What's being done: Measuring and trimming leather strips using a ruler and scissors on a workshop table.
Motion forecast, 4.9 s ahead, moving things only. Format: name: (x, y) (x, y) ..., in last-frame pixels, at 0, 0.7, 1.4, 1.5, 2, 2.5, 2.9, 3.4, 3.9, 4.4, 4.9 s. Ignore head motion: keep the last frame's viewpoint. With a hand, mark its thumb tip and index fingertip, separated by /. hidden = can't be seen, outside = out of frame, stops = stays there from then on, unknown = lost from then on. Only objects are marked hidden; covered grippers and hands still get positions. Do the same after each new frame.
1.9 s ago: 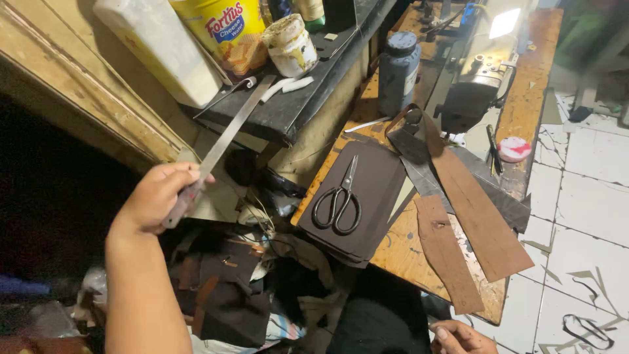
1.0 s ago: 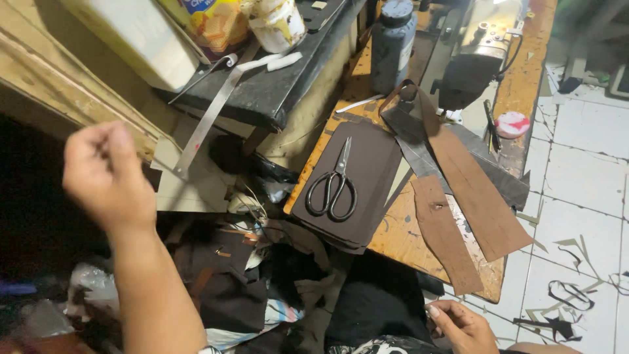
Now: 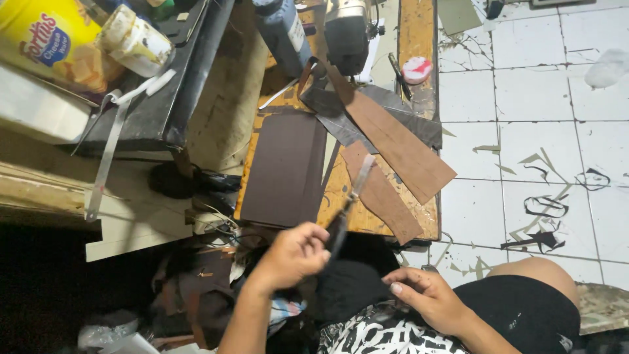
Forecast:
black-handled scissors: (344, 216) (500, 284) (459, 273) (443, 267) (409, 275) (408, 273) (408, 272) (410, 271) stops
short brown leather strip with hole: (381, 194) (386, 201) (359, 176) (360, 183) (369, 193) (370, 195) (371, 194) (373, 195) stops
left hand: (327, 256)/(328, 242) (374, 207)/(392, 183) (357, 191)/(344, 162) (363, 202)/(339, 159) (369, 214)/(361, 187) (375, 221)/(363, 187) stops
right hand: (394, 285)/(385, 282) (480, 284)/(464, 289) (441, 286)/(435, 274) (429, 288)/(433, 294) (396, 284)/(413, 291) (395, 283)/(411, 291) (396, 283)/(413, 291) (398, 285)/(424, 299) (399, 285)/(419, 294) (400, 284)/(424, 304) (402, 285)/(418, 302)

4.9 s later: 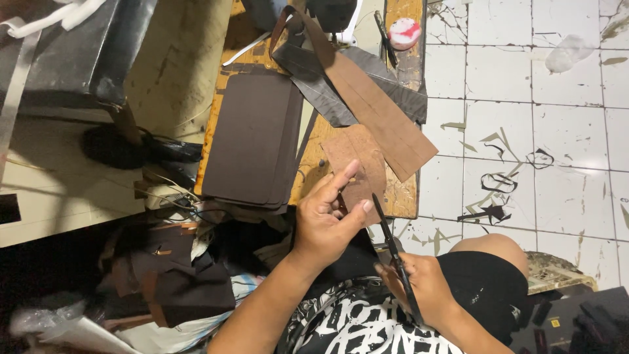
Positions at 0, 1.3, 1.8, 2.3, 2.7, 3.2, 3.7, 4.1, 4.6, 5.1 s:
black-handled scissors: (394, 253) (393, 251) (391, 250) (390, 251) (384, 256) (387, 221) (383, 168) stops
short brown leather strip with hole: (361, 172) (365, 176) (365, 179) (364, 180) (357, 182) (318, 153) (318, 147) (319, 144) (309, 134) (300, 157)
left hand: (365, 203)/(354, 163) (367, 204)/(364, 177) (371, 211)/(358, 167) (370, 211)/(356, 170) (361, 219)/(350, 178) (332, 184)/(311, 152) (334, 177)/(315, 144) (331, 175)/(317, 143) (321, 166)/(304, 136) (317, 180)/(298, 159)
right hand: (380, 266)/(396, 282) (375, 265)/(403, 281) (372, 263)/(397, 278) (371, 264)/(403, 278) (363, 265)/(392, 279) (374, 242)/(393, 226) (386, 188)/(402, 168) (406, 242)/(412, 238) (414, 208)/(421, 225) (382, 257)/(384, 263)

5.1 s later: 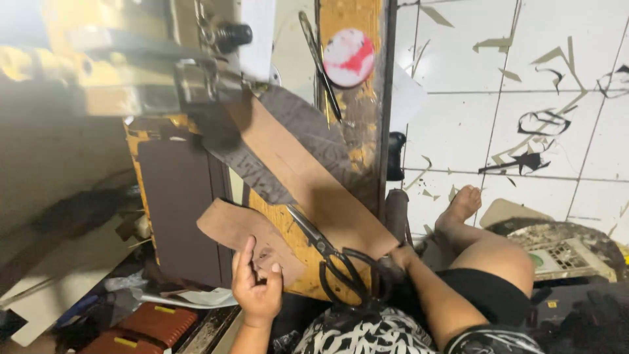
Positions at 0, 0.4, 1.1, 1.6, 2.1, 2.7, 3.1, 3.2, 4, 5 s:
black-handled scissors: (329, 256) (329, 256) (329, 256) (329, 256) (329, 256) (329, 256) (329, 256) (329, 256) (329, 256) (342, 332)
short brown leather strip with hole: (252, 237) (259, 244) (258, 251) (259, 211) (260, 235) (265, 262) (265, 258) (266, 256) (257, 285) (262, 275)
left hand: (272, 265)/(249, 240) (282, 273)/(258, 250) (276, 277)/(254, 252) (278, 236)/(254, 214) (282, 257)/(270, 236) (286, 283)/(274, 260) (290, 274)/(269, 260) (291, 273)/(272, 258) (279, 310)/(263, 294) (277, 299)/(264, 274)
right hand: (387, 244)/(393, 244) (370, 245)/(377, 242) (356, 225)/(364, 214) (374, 232)/(382, 214) (463, 292)/(489, 267) (434, 320)/(458, 300) (349, 332)/(374, 307) (341, 339)/(373, 313) (436, 274)/(422, 276) (372, 348)/(356, 330)

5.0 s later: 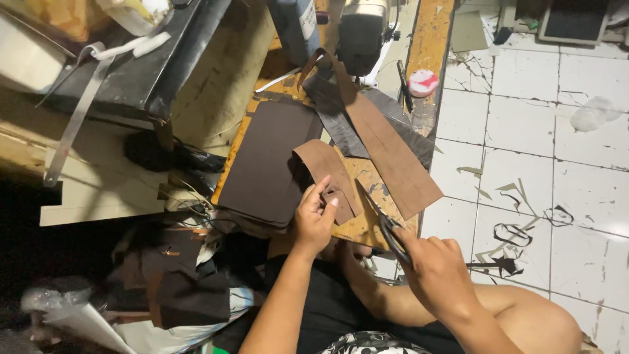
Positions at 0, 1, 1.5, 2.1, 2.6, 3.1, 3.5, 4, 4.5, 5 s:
black-handled scissors: (387, 227) (409, 266) (388, 271) (391, 262) (391, 261) (390, 260) (385, 265) (385, 257) stops
short brown leather strip with hole: (329, 175) (348, 180) (357, 185) (368, 206) (369, 205) (368, 206) (363, 210) stops
left hand: (334, 199)/(329, 178) (348, 198)/(342, 166) (356, 211)/(348, 173) (369, 228)/(360, 185) (368, 228)/(360, 186) (369, 229)/(360, 187) (359, 214)/(358, 191) (364, 222)/(357, 184) stops
right hand: (405, 258)/(397, 231) (392, 282)/(389, 267) (378, 292)/(393, 299) (374, 280)/(395, 297) (375, 281)/(390, 299) (371, 277)/(396, 298) (368, 283)/(397, 303) (362, 280)/(363, 282) (372, 283)/(387, 299) (363, 283)/(360, 283)

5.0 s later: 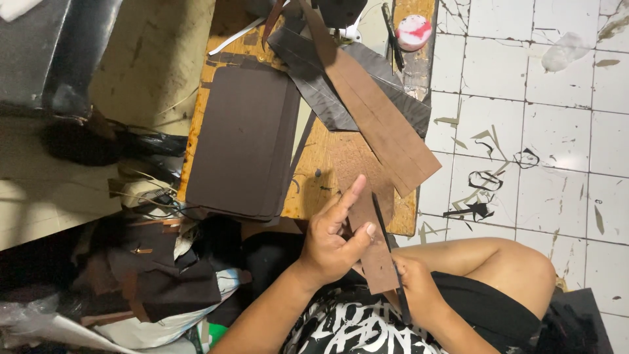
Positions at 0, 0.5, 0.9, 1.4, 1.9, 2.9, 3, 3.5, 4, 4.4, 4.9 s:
short brown leather strip with hole: (367, 211) (371, 219) (360, 217) (364, 221) (364, 221) (367, 237) (367, 238) (372, 247) (375, 247) (366, 247) (379, 260)
left hand: (371, 224)/(359, 180) (375, 231)/(365, 187) (359, 214)/(356, 184) (368, 225)/(358, 182) (370, 226)/(360, 183) (365, 224)/(355, 182) (364, 225)/(355, 183) (371, 234)/(365, 191) (373, 234)/(368, 193) (367, 222)/(362, 190) (379, 234)/(372, 197)
right hand: (366, 275)/(361, 273) (379, 276)/(397, 284) (377, 278)/(394, 287) (371, 273)/(383, 284) (372, 275)/(364, 272) (371, 282)/(394, 288) (374, 280)/(396, 287) (375, 282)/(388, 281) (370, 279)/(394, 284) (367, 282)/(393, 285) (377, 267)/(378, 272)

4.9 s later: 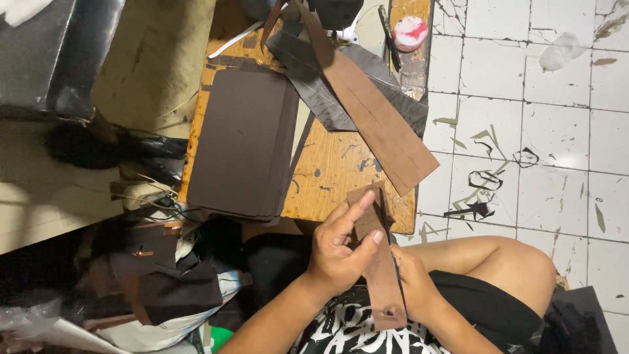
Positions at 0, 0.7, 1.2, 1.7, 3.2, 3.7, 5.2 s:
black-handled scissors: (392, 251) (388, 249) (385, 244) (405, 240) (471, 296) (470, 276) (486, 241)
short brown leather strip with hole: (378, 259) (378, 252) (377, 252) (302, 181) (277, 179) stops
long tapered brown leather strip: (371, 111) (371, 111) (371, 111) (371, 111) (371, 111) (371, 111) (385, 91)
left hand: (378, 232)/(370, 195) (374, 229)/(366, 192) (372, 229)/(365, 192) (310, 192)/(282, 141) (394, 272)/(365, 226) (387, 272)/(356, 246) (357, 88)/(347, 73)
right hand: (377, 265)/(378, 270) (373, 264)/(395, 278) (373, 263)/(385, 270) (377, 247)/(403, 270) (440, 302)/(440, 324) (437, 284)/(435, 310) (452, 244)/(450, 262)

